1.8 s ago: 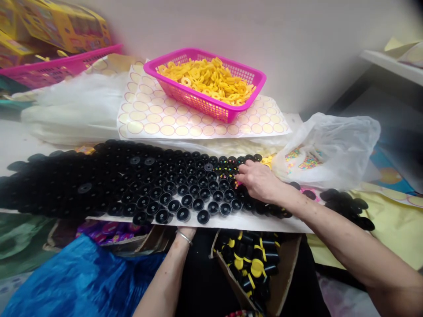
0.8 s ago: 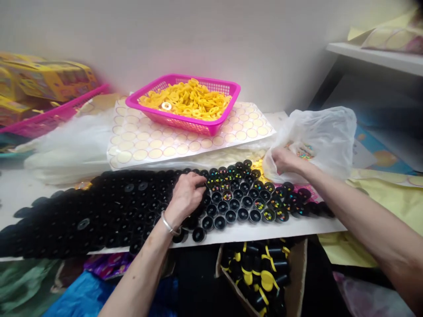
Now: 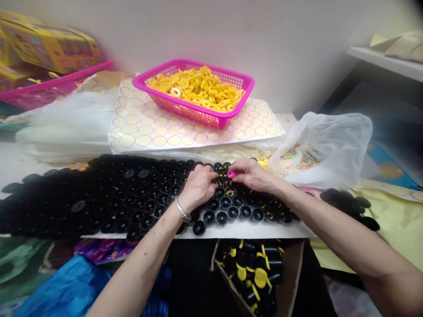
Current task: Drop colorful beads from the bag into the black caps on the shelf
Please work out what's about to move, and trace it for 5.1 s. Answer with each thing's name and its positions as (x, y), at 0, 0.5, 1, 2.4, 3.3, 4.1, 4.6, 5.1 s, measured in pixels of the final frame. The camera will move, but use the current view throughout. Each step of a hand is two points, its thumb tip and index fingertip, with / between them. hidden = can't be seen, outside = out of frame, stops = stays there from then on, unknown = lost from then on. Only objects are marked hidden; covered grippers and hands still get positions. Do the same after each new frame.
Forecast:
small pink scoop: (231, 174) (224, 177) (231, 175) hidden (257, 178) (239, 178) (302, 167) (298, 165)
left hand: (217, 184)/(219, 184) (219, 185)/(221, 184) (218, 184)/(220, 184) (214, 187)/(215, 185) (215, 195)/(219, 190) (217, 196)/(219, 194) (218, 191)/(218, 189) (219, 191)/(220, 190)
right hand: (234, 178)/(231, 179) (228, 177)/(225, 181) (233, 181)/(231, 179) (297, 168)/(296, 169) (257, 184)/(253, 179) (241, 184)/(238, 181) (306, 169)/(301, 169) unknown

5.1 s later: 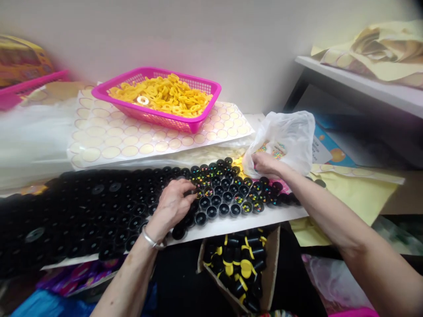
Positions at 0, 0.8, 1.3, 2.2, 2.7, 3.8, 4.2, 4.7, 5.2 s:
small pink scoop: (267, 161) (260, 158) (245, 162) (220, 176) (233, 175) (261, 150) (259, 153) (243, 172) (232, 173)
left hand: (196, 195)/(197, 194) (204, 201)/(205, 200) (201, 209)/(202, 207) (204, 213)/(206, 212) (229, 265)/(232, 263) unknown

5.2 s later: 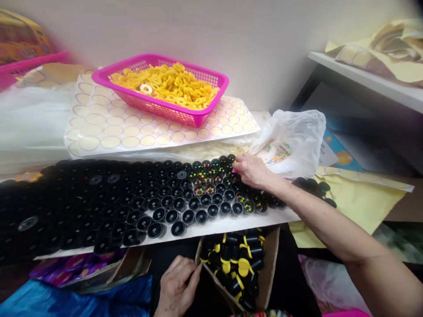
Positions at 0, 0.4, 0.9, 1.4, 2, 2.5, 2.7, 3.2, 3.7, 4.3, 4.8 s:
small pink scoop: (235, 170) (264, 154) (260, 161) (255, 164) (230, 179) (232, 177) (242, 170) (254, 166) (264, 163) stops
right hand: (241, 170)/(238, 174) (260, 158)/(257, 159) (261, 165)/(262, 164) (254, 171)/(254, 167) (231, 182)/(228, 184) (239, 178)/(238, 183) (246, 171)/(243, 176) (246, 164)/(244, 167) (232, 172)/(233, 177) (233, 168)/(232, 172) (223, 179)/(225, 185)

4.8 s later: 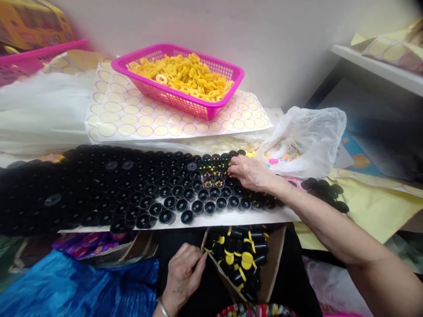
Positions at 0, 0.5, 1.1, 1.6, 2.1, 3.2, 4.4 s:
small pink scoop: (274, 161) (274, 161) (274, 161) (274, 161) (274, 161) hidden (251, 177)
left hand: (204, 256)/(204, 265) (217, 182)/(220, 186) (227, 178)/(227, 181) (227, 177)/(230, 179) (229, 225)/(238, 222) (181, 217)/(177, 216) (185, 213)/(179, 210)
right hand: (233, 173)/(234, 179) (238, 174)/(235, 176) (238, 174)/(236, 180) (239, 173)/(236, 177) (286, 157)/(281, 159) (270, 161)/(264, 162) (253, 183)/(248, 178)

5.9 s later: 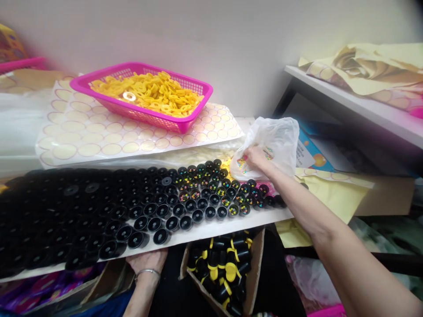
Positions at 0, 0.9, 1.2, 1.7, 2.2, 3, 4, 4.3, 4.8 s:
small pink scoop: hidden (240, 164) (219, 188) (217, 197) (254, 160) (246, 164) (251, 162) (252, 164) (246, 161)

